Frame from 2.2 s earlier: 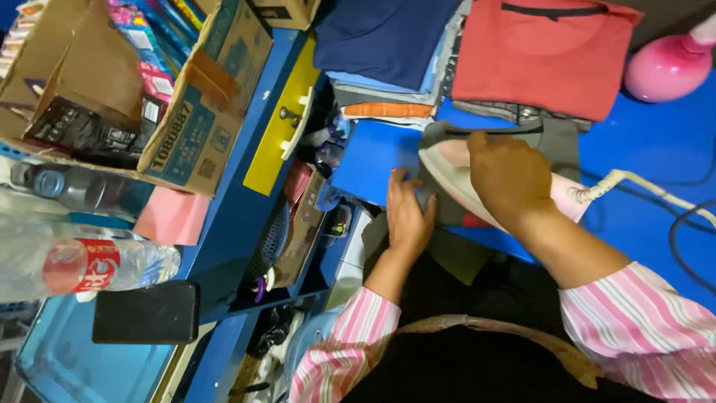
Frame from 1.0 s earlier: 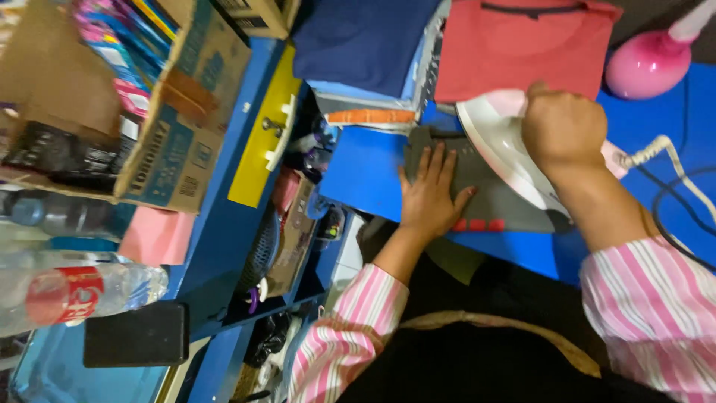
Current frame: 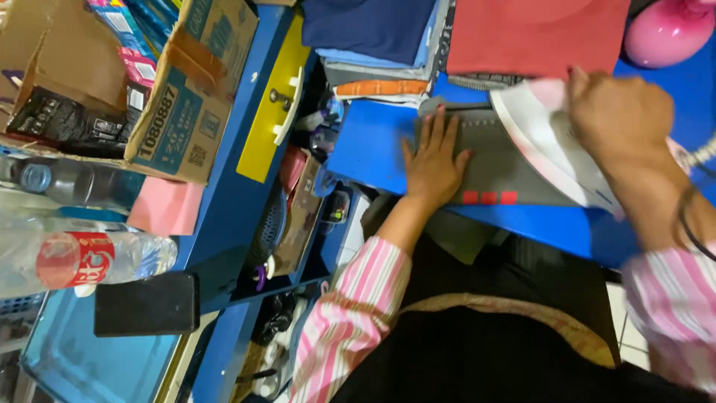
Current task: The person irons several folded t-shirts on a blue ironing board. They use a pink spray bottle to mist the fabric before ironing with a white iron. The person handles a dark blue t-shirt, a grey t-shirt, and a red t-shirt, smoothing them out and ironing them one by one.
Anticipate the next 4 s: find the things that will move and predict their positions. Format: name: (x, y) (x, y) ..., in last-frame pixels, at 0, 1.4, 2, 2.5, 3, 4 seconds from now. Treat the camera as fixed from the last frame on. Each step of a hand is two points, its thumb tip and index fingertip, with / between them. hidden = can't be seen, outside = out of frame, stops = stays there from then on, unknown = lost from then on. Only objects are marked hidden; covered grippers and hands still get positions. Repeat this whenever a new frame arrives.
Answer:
white and pink iron: (565, 143) (608, 119) (683, 159) outside stops
grey t-shirt with red squares: (492, 162) (492, 162) (498, 148) (484, 172) outside outside
left hand: (468, 150)/(454, 117) (522, 166)/(511, 122) (439, 164)/(410, 131) (429, 186)/(433, 145) (372, 23)/outside (498, 117)/(497, 101)
right hand: (575, 71)/(594, 100) (597, 61)/(611, 84) (648, 112)/(712, 75) (540, 195)/(544, 146) outside (526, 72)/(520, 48)

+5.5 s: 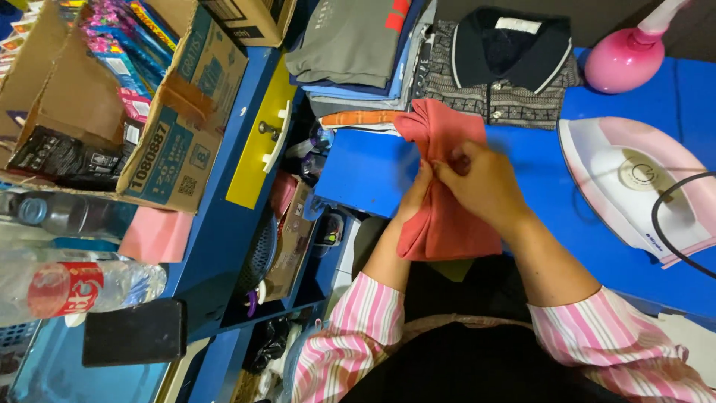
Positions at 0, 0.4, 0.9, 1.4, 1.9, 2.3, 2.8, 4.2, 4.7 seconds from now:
red t-shirt: (447, 185) (498, 175) (488, 179) (489, 176) (489, 176) (489, 176) (489, 176) (498, 172) (490, 169)
left hand: (431, 163)/(422, 151) (409, 168)/(393, 139) (486, 175)/(468, 140) (450, 146)/(443, 128) (454, 162)/(453, 131) (451, 194)/(430, 161) (484, 169)/(457, 135) (423, 173)/(412, 150) (385, 138)/(380, 134)
right hand: (433, 165)/(450, 158) (604, 142)/(601, 136) (494, 153)/(501, 125) (468, 150)/(470, 120) (478, 163)/(485, 129) (521, 219)/(536, 180) (517, 144)/(538, 111) (419, 126)/(429, 115) (395, 143)/(387, 130)

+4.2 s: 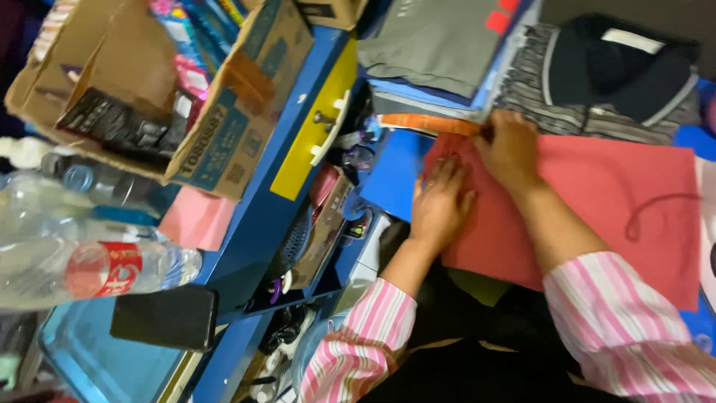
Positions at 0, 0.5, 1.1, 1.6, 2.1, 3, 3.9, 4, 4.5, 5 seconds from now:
left hand: (473, 195)/(465, 168) (435, 148)/(431, 142) (453, 196)/(453, 168) (453, 184)/(453, 152) (499, 190)/(493, 156) (635, 210)/(663, 182) (589, 198)/(599, 155) (583, 200)/(596, 154) (517, 176)/(506, 142) (476, 207)/(470, 175)
right hand: (475, 140)/(490, 130) (448, 158)/(441, 141) (453, 224)/(451, 182) (463, 262)/(486, 193) (516, 290)/(519, 238) (589, 270)/(623, 236) (597, 166)/(650, 132) (595, 168)/(652, 131) (526, 184)/(539, 148) (463, 172)/(440, 157)

